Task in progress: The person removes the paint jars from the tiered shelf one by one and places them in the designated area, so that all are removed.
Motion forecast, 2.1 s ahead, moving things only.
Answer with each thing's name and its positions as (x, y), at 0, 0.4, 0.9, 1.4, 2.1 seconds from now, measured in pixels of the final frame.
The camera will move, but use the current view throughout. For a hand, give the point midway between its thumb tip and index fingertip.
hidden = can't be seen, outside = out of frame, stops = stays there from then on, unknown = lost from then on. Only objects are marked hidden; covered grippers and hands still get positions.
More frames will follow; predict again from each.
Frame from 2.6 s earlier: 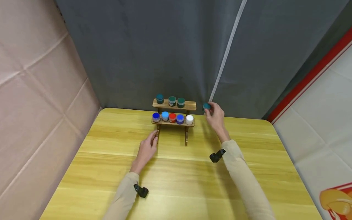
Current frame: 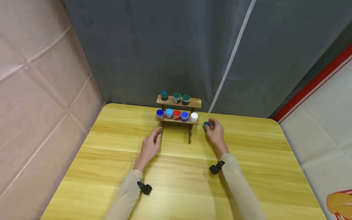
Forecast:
right hand: (208, 123) (210, 116) (211, 105) (208, 96) (196, 94)

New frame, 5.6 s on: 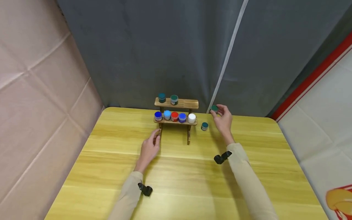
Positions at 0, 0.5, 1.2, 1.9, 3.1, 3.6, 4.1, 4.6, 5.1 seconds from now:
dark green paint jar: (215, 109) (216, 115) (216, 121) (215, 125) (212, 127) stops
right hand: (215, 108) (217, 114) (217, 120) (216, 124) (216, 118) (212, 108) (206, 102) (194, 98) (185, 97)

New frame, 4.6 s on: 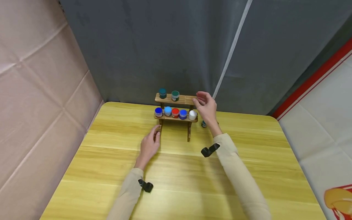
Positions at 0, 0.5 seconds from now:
right hand: (196, 95) (187, 94)

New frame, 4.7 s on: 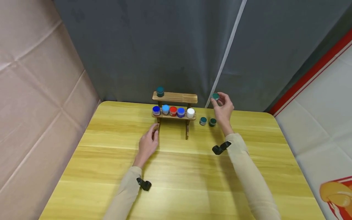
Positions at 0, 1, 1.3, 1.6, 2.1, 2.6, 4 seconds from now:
green paint jar with pale label: (216, 98) (224, 107) (226, 111) (227, 115) (225, 119) (224, 123) (221, 124)
right hand: (216, 95) (225, 106) (226, 110) (227, 114) (226, 118) (224, 122) (224, 111)

